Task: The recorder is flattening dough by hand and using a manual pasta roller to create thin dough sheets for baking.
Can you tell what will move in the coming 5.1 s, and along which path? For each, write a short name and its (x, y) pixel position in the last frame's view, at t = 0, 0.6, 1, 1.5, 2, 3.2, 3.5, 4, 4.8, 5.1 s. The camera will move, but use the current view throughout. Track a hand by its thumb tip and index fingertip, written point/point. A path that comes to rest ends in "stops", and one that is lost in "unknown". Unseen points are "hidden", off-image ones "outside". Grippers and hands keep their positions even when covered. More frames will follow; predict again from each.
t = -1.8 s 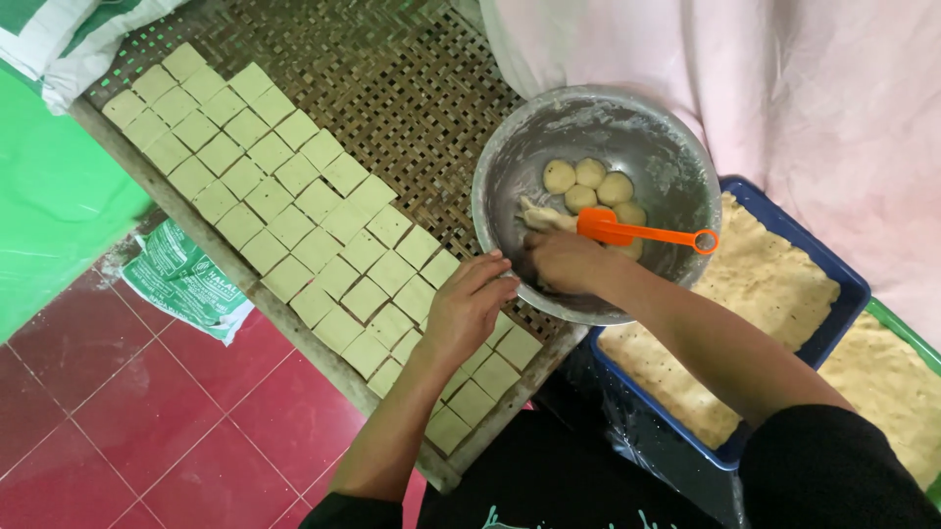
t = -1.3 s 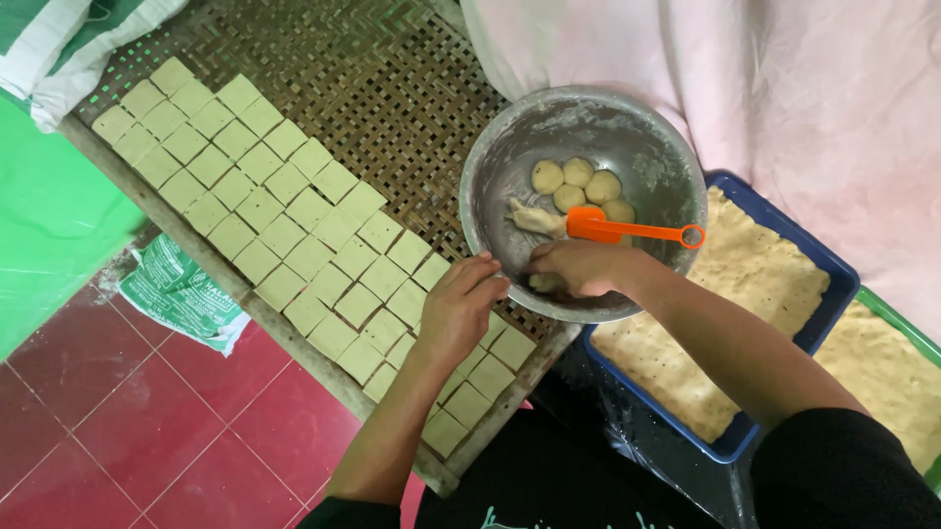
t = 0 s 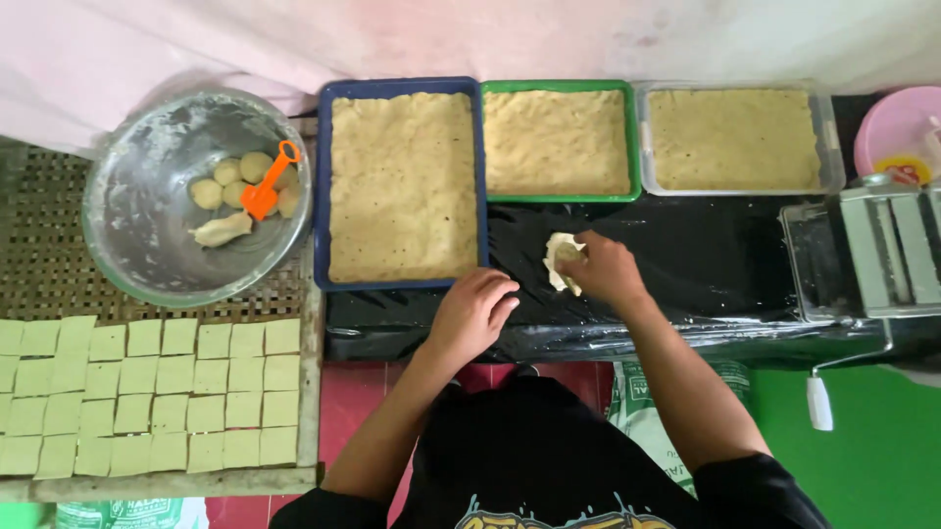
left hand: (515, 302)/(512, 289) (531, 300)/(528, 287) (531, 290)/(529, 278) (573, 268)/(567, 229) (580, 271)/(579, 251) (566, 257)/(571, 243) (561, 252)/(572, 249) (559, 272)/(562, 251) (555, 260)/(567, 252) (555, 263)/(558, 249)
right hand: (560, 265)/(576, 242) (545, 265)/(581, 234) (549, 259)/(583, 234) (580, 260)/(591, 241) (583, 259)/(598, 247) (560, 286)/(587, 238) (569, 268)/(583, 249) (566, 269)/(574, 252) (570, 277)/(579, 259) (570, 278)/(572, 256)

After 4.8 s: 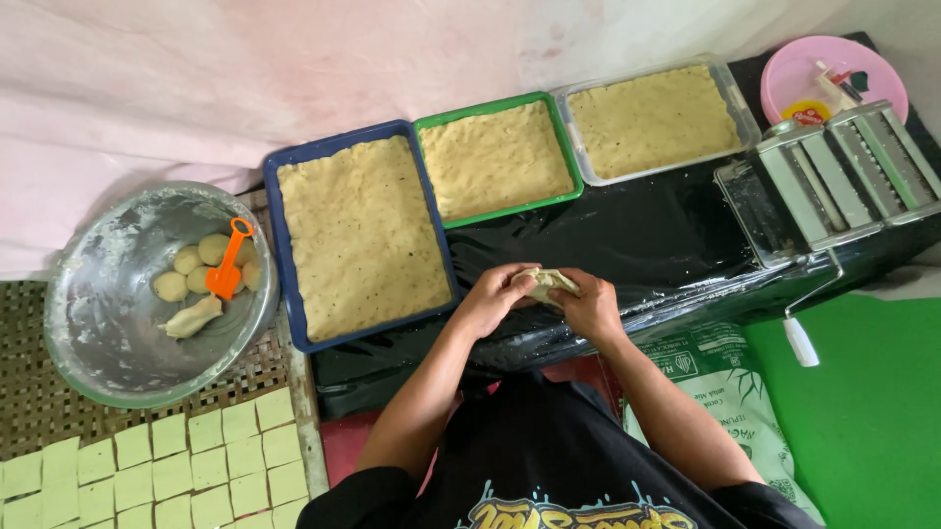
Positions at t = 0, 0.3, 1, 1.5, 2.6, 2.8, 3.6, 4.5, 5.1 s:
right hand: (550, 290)/(553, 271) (550, 291)/(546, 270) (557, 287)/(559, 278) (552, 281)/(554, 272) (555, 282)/(553, 267) (559, 288)/(559, 265) (552, 280)/(551, 266) (554, 272)/(555, 260) (559, 267)/(560, 245)

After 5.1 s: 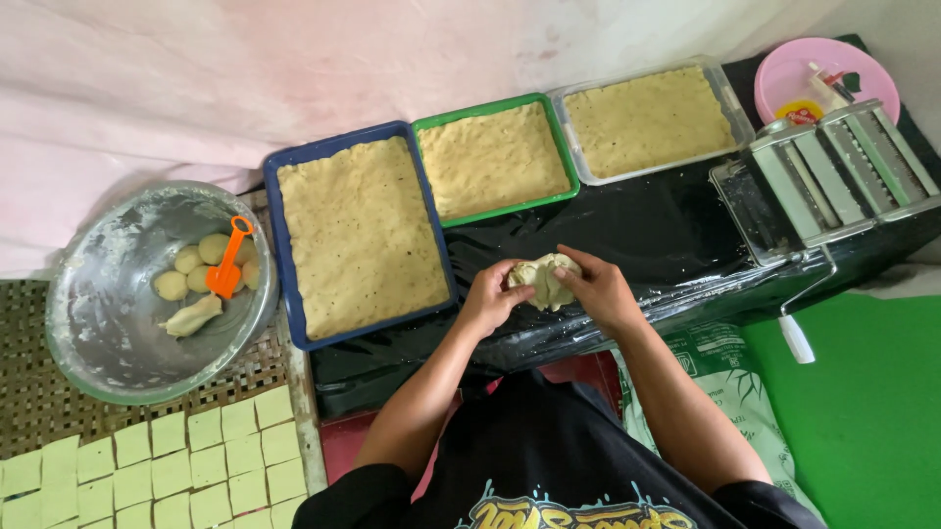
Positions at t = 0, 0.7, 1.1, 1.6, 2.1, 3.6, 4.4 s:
pale dough piece: (544, 281) (536, 277) (539, 290) (535, 291) stops
right hand: (558, 269)/(558, 248) (559, 268)/(558, 254) (546, 266)/(542, 266) (541, 282)/(537, 264) (551, 280)/(540, 261) (533, 294)/(538, 274) (536, 281)/(542, 255)

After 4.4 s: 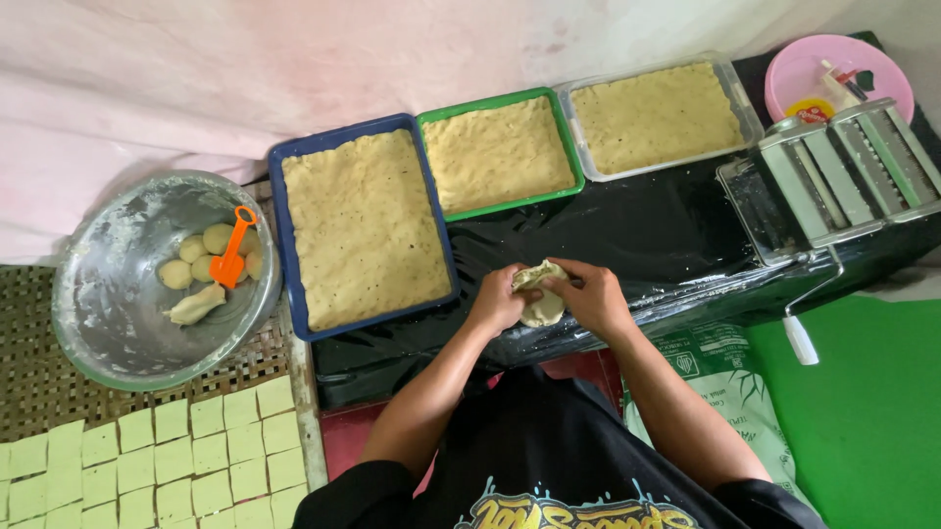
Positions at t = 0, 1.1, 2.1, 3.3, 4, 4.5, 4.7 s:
left hand: (542, 294)/(538, 278) (543, 288)/(545, 267) (539, 274)/(546, 271) (538, 285)/(538, 274) (539, 287)/(542, 263) (530, 278)/(540, 271) (529, 287)/(540, 267)
right hand: (546, 280)/(552, 254) (548, 283)/(548, 268) (563, 271)/(560, 268) (545, 287)/(549, 274) (552, 280)/(553, 266) (558, 267)/(545, 272) (546, 284)/(545, 277)

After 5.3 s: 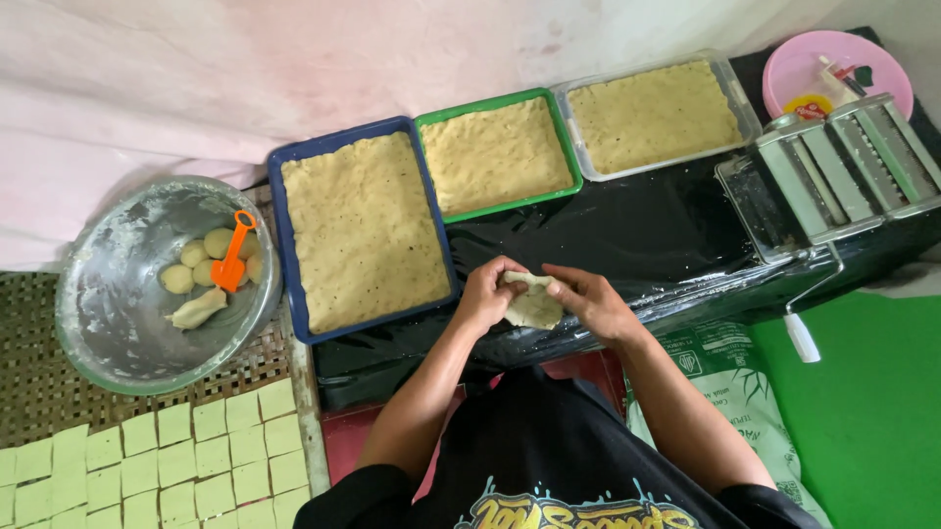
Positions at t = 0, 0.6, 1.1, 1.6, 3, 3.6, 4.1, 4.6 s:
pale dough piece: (534, 300) (537, 307) (539, 304) (532, 293) (537, 290) (541, 285) (542, 272) (546, 276)
left hand: (526, 286)/(525, 276) (539, 302)/(540, 291) (534, 296)/(536, 289) (529, 298)/(532, 287) (523, 270)/(522, 270) (535, 274)/(534, 265) (530, 252)/(531, 252) (537, 259)/(538, 254)
right hand: (549, 288)/(542, 274) (542, 292)/(541, 283) (556, 282)/(553, 279) (548, 281)/(550, 259) (546, 290)/(553, 288) (554, 288)/(559, 268) (558, 267)/(561, 252) (567, 267)/(566, 248)

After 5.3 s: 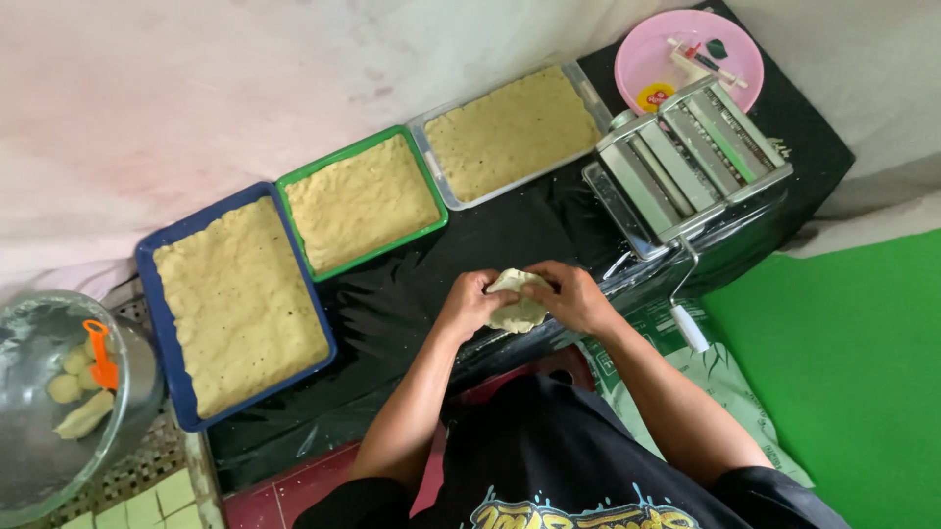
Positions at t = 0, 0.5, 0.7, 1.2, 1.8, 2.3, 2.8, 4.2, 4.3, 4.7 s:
pale dough piece: (518, 300) (552, 292) (551, 288) (530, 273) (534, 250) (537, 243) (532, 234) (605, 198) (611, 186) (610, 161)
left hand: (516, 298)/(513, 293) (551, 282)/(547, 280) (551, 277)/(547, 277) (519, 253)/(523, 259) (524, 260)/(536, 209) (521, 258)/(536, 199) (524, 253)/(532, 196) (565, 212)/(578, 169) (576, 201)/(599, 126) (604, 162)/(642, 122)
right hand: (527, 292)/(530, 274) (568, 280)/(569, 276) (571, 272)/(567, 265) (547, 279)/(551, 251) (553, 260)/(558, 250) (557, 255)/(562, 241) (553, 260)/(559, 231) (619, 201)/(636, 182) (621, 188)/(634, 163) (614, 163)/(618, 138)

